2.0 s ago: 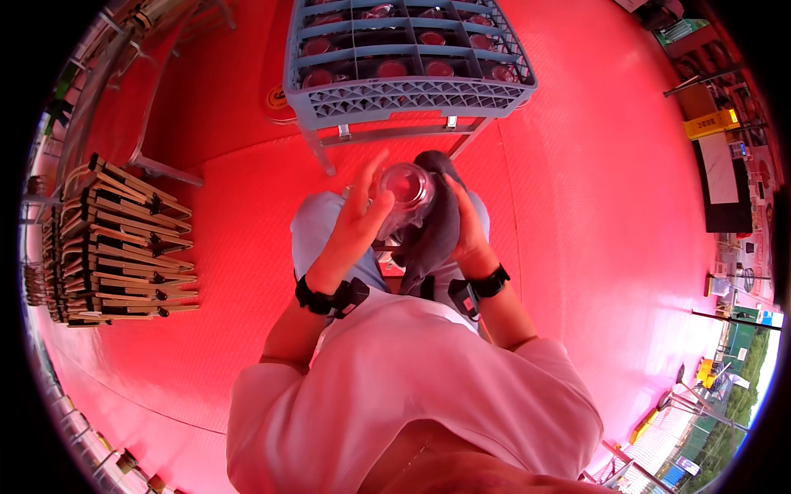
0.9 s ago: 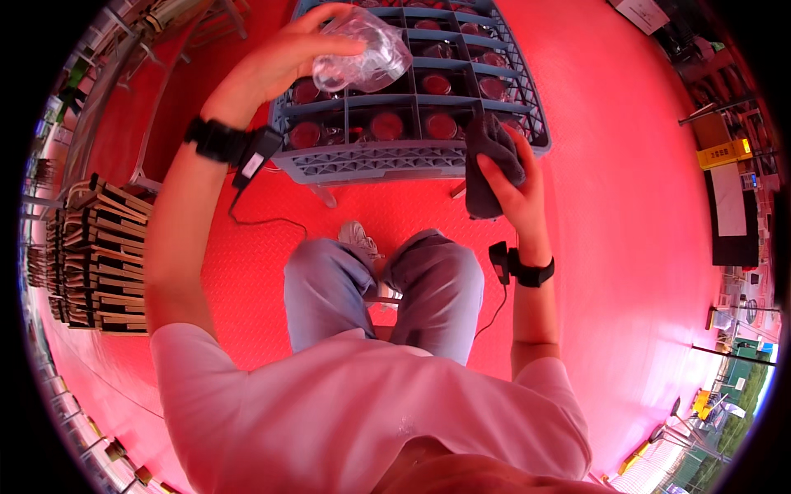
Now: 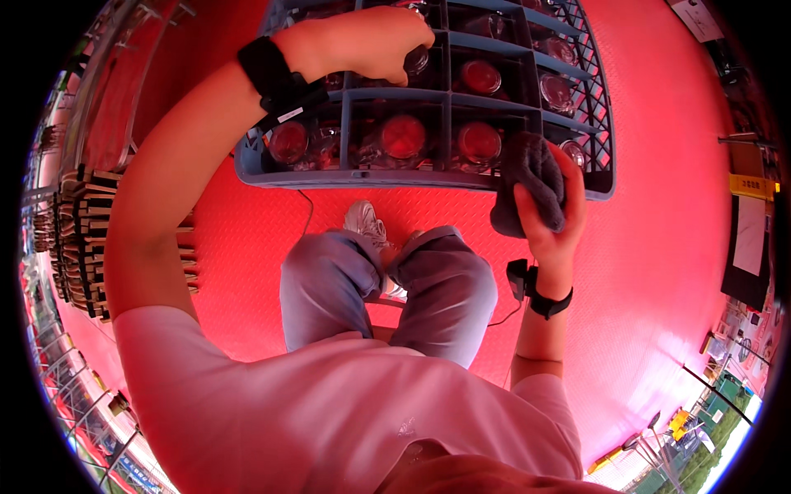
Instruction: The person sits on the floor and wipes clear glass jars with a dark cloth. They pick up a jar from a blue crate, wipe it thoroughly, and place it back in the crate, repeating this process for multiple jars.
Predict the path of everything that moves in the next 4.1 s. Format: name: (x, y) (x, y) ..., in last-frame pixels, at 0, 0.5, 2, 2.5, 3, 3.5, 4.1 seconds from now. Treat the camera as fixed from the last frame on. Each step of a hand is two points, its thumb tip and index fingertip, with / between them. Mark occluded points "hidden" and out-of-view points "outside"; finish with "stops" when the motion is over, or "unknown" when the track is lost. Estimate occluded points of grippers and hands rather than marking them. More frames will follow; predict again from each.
clear glass jar with handle: (299, 74) (299, 74) (332, 256) (394, 335) (379, 345) (354, 349) (357, 352)
dark cloth: (526, 184) (526, 184) (511, 248) (426, 344) (430, 375) (376, 382) (413, 409)
left hand: (395, 76)/(425, 42) (342, 46)/(346, 24) (306, 277)/(319, 206) (377, 331)/(395, 292) (346, 323)/(390, 311) (315, 326)/(371, 323) (311, 329)/(367, 321)
right hand: (516, 188)/(543, 145) (517, 188)/(543, 146) (520, 240)/(533, 203) (435, 329)/(438, 294) (413, 380)/(423, 352) (366, 379)/(364, 373) (401, 409)/(408, 398)

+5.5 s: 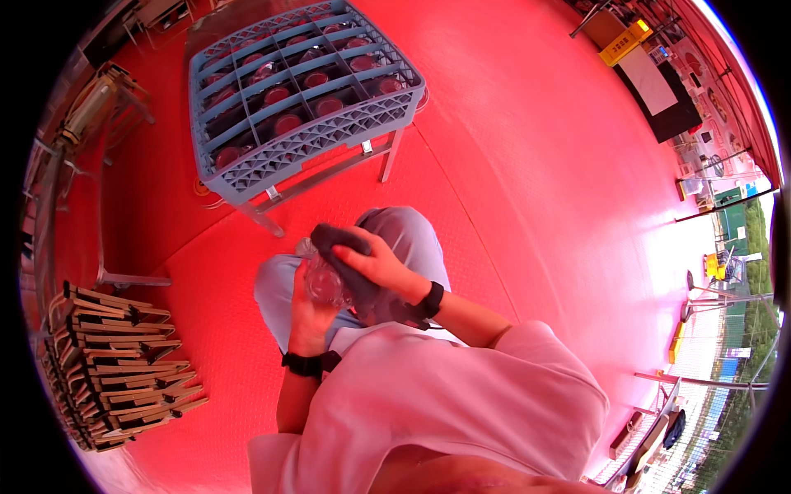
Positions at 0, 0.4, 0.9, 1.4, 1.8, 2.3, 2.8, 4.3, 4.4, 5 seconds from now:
clear glass jar with handle: (324, 279) (323, 303) (332, 297) (343, 290) (344, 301) (346, 314) (331, 294) hidden (342, 307) (334, 292)
dark cloth: (351, 262) (351, 253) (328, 293) (362, 266) (327, 308) (344, 285) (366, 243) (340, 298) (349, 283) (354, 270)
left hand: (303, 264)/(326, 253) (301, 289)/(323, 280) (308, 273)/(325, 261) (315, 267)/(338, 258) (345, 294)/(341, 274) (334, 286)/(338, 271) (331, 300)/(331, 273) (324, 279)/(335, 268) (321, 278)/(338, 268) (316, 273)/(333, 264)
right hand: (339, 252)/(331, 241) (346, 251)/(337, 231) (326, 284)/(322, 276) (358, 234)/(351, 241) (330, 311)/(322, 297) (330, 273)/(326, 267) (359, 226)/(349, 225) (331, 288)/(325, 276) (337, 266)/(333, 258) (348, 277)/(344, 244)

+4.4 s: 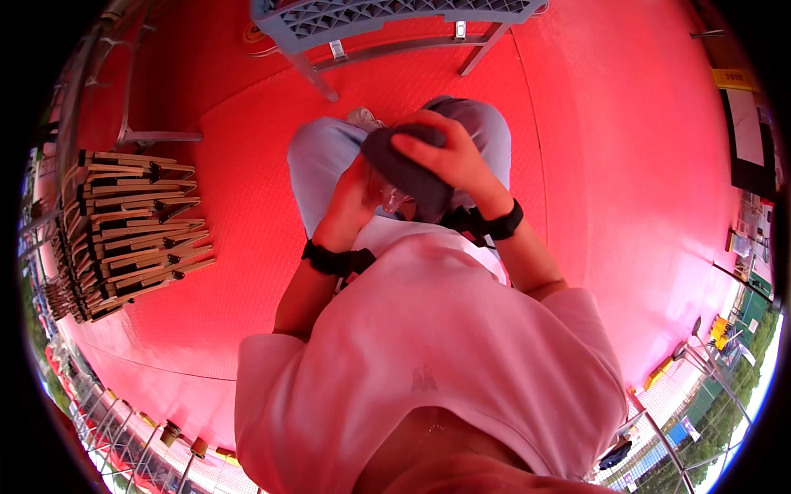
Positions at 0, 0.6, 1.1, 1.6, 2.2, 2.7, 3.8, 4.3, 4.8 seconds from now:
clear glass jar with handle: (388, 193) (383, 173) (391, 173) (390, 165) (387, 178) (385, 190) hidden (368, 177) (344, 149)
dark cloth: (408, 167) (421, 154) (459, 129) (428, 151) (396, 177) (405, 169) (369, 180) (423, 155) (379, 144)
left hand: (374, 153)/(396, 146) (368, 145)/(391, 140) (371, 158)/(398, 148) (357, 150)/(393, 144) (351, 148)/(374, 133) (390, 173)/(390, 139) (327, 148)/(367, 142) (336, 147)/(377, 129) (313, 128)/(351, 110)
right hand: (400, 142)/(397, 133) (410, 160)/(416, 120) (449, 131)/(447, 93) (423, 129)/(408, 123) (390, 173)/(395, 138) (391, 145)/(393, 126) (361, 163)/(356, 144) (421, 125)/(418, 117) (373, 158)/(378, 107)

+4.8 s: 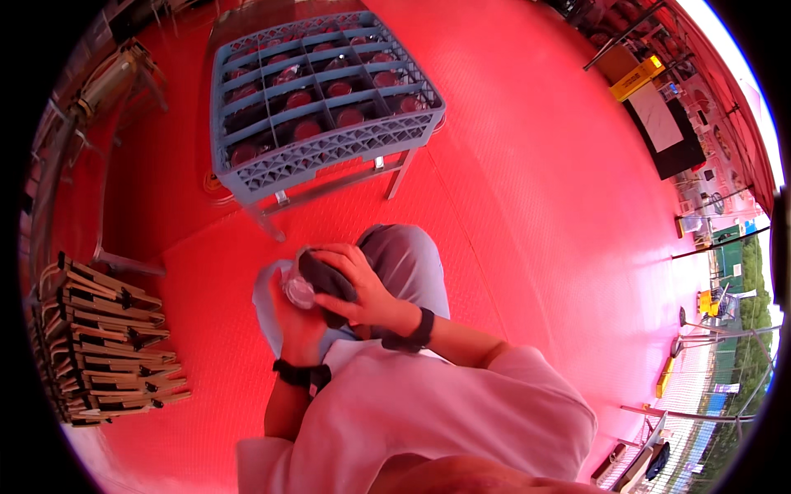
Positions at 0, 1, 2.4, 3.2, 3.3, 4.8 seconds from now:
clear glass jar with handle: (300, 287) (289, 267) (341, 321) (323, 312) (325, 311) (298, 300)
dark cloth: (328, 280) (377, 230) (372, 254) (341, 290) (344, 289) (366, 279)
left hand: (274, 271)/(301, 253) (255, 263)/(288, 241) (305, 296)/(354, 280) (296, 283)/(315, 274) (298, 284)/(316, 273) (263, 282)/(296, 267)
right hand: (325, 292)/(322, 252) (370, 227)/(369, 199) (385, 210)/(359, 220) (332, 290)/(322, 276) (334, 286)/(324, 271) (357, 274)/(345, 262)

